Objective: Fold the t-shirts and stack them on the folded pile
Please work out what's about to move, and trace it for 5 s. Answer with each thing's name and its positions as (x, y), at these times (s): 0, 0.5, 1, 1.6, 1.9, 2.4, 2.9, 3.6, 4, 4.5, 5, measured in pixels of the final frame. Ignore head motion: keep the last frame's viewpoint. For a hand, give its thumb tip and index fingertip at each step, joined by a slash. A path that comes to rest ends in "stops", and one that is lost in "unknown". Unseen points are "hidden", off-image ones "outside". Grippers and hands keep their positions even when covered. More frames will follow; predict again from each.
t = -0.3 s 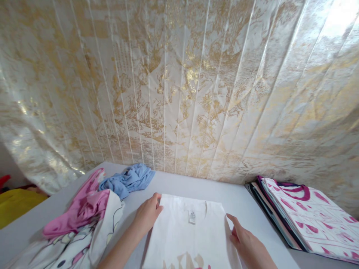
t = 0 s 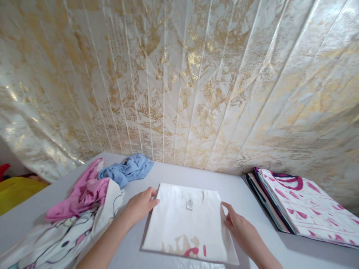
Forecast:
left hand: (156, 200)/(156, 198) (154, 201)/(155, 199) (157, 192)/(158, 189) (218, 197)/(221, 196) (221, 197)/(219, 197) (220, 195)/(219, 196) (220, 198)/(224, 197) (218, 193)/(221, 195) (218, 191)/(220, 194) (155, 231)/(161, 214) (155, 215)/(153, 220)
right hand: (230, 221)/(222, 206) (233, 220)/(223, 204) (221, 217)/(213, 200) (236, 231)/(231, 230) (231, 225)/(231, 230) (229, 224)/(230, 230) (231, 227)/(236, 238) (232, 220)/(224, 207) (211, 226)/(213, 207) (207, 218)/(209, 199) (166, 188)/(160, 189)

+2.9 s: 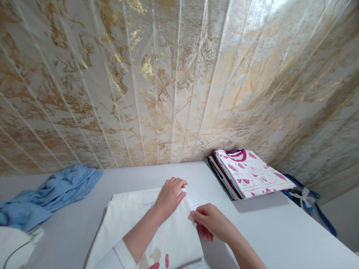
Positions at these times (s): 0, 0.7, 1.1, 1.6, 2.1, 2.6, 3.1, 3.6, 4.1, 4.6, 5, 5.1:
left hand: (183, 192)/(187, 189) (181, 187)/(184, 188) (181, 185)/(184, 187) outside/(103, 245) (96, 249)/(95, 256) (92, 245)/(98, 254) (92, 246)/(95, 254) (96, 241)/(98, 251) (108, 238)/(116, 213) (135, 227)/(132, 205) (140, 233)/(144, 211) (146, 237)/(152, 215)
right hand: (194, 218)/(199, 229) (195, 211)/(187, 200) (176, 224)/(178, 202) (171, 219)/(172, 197) (116, 203)/(108, 207) (117, 205)/(109, 209) (116, 201)/(111, 204) (118, 205)/(111, 205) (135, 205)/(125, 194) (167, 220)/(173, 197) (163, 223)/(165, 200) (156, 230)/(155, 207)

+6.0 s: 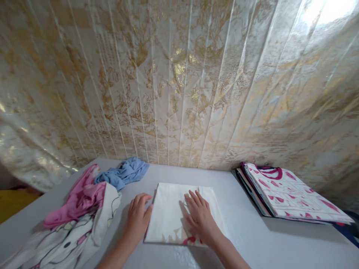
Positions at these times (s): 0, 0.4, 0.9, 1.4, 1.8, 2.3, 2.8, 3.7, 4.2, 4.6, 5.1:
white t-shirt with beige and red print: (184, 214) (184, 214) (184, 213) (186, 216) (186, 216) (195, 230) (310, 180) (302, 190) (300, 192) (302, 193) (294, 191)
left hand: (149, 203)/(153, 198) (150, 210)/(150, 215) (145, 219)/(146, 227) (140, 232)/(143, 235) (157, 203)/(155, 207) (161, 219)/(155, 205) (274, 173)/(274, 166) (281, 189)/(275, 185) (275, 194)/(270, 186) (282, 215)/(263, 188) (293, 208)/(287, 186)
right hand: (189, 213)/(184, 197) (158, 189)/(155, 189) (168, 202)/(162, 196) (193, 226)/(195, 207) (219, 214)/(217, 206) (223, 214)/(219, 205) (348, 168)/(334, 167) unknown

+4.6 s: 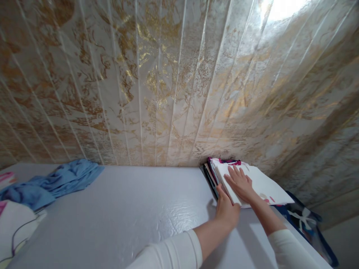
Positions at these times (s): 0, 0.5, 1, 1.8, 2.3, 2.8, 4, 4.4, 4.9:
white t-shirt with beige and red print: (252, 185) (248, 184) (243, 184) (246, 187) stops
light blue t-shirt: (59, 182) (59, 182) (59, 182) (59, 182) (59, 182) (64, 180) (147, 214) (145, 216) (140, 215)
white cartoon-print t-shirt: (17, 230) (17, 230) (17, 230) (17, 230) outside outside stops
left hand: (237, 208)/(223, 184) (245, 201)/(242, 180) (242, 198)/(233, 181) (23, 253)/(40, 223) outside (66, 187)/(65, 180) (138, 186)/(136, 183) (115, 176)/(114, 174) (108, 173)/(107, 172)
right hand: (227, 176)/(229, 169) (250, 169)/(250, 166) (252, 178)/(255, 176) (133, 259)/(128, 242) (137, 257)/(127, 245) (139, 255)/(127, 244) (152, 202)/(152, 207) (171, 196)/(167, 199) (162, 203)/(157, 201)

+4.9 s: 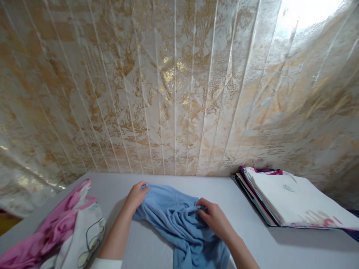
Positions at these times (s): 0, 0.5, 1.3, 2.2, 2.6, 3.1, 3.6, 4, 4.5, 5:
light blue t-shirt: (181, 222) (187, 221) (190, 213) (187, 233) (184, 238) (184, 233) (186, 235) (185, 229) stops
left hand: (150, 181)/(149, 179) (149, 194)/(155, 186) (133, 183)/(137, 189) (158, 170)/(163, 168) (166, 229)/(171, 213) (172, 263)/(181, 243) (170, 254)/(177, 233) (170, 252)/(177, 235) outside outside
right hand: (202, 212)/(196, 209) (220, 199)/(214, 193) (247, 182)/(245, 180) (223, 167)/(219, 161) (191, 237)/(191, 216) (200, 265)/(192, 241) (196, 253)/(189, 231) (195, 249)/(191, 225) (201, 239)/(196, 220) (194, 243)/(190, 223)

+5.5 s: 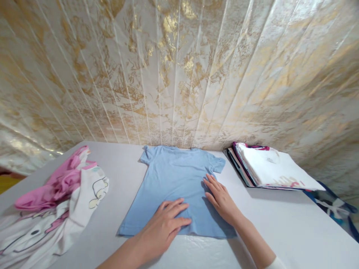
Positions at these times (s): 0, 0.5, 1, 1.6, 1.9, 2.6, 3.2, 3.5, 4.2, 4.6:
left hand: (178, 225)/(194, 224) (215, 263)/(216, 226) outside/(235, 249) (137, 234)/(145, 230) (139, 229)/(139, 237) (172, 236)/(170, 241) (166, 229)/(171, 237) (165, 235)/(175, 238) (165, 234)/(173, 233) (166, 230)/(170, 239)
right hand: (207, 192)/(203, 181) (206, 193)/(200, 181) (209, 195)/(202, 184) (174, 217)/(161, 206) (164, 226)/(157, 204) (177, 212)/(169, 207) (177, 205)/(170, 196) (176, 211)/(169, 196) (171, 207)/(166, 190) (169, 208)/(165, 191)

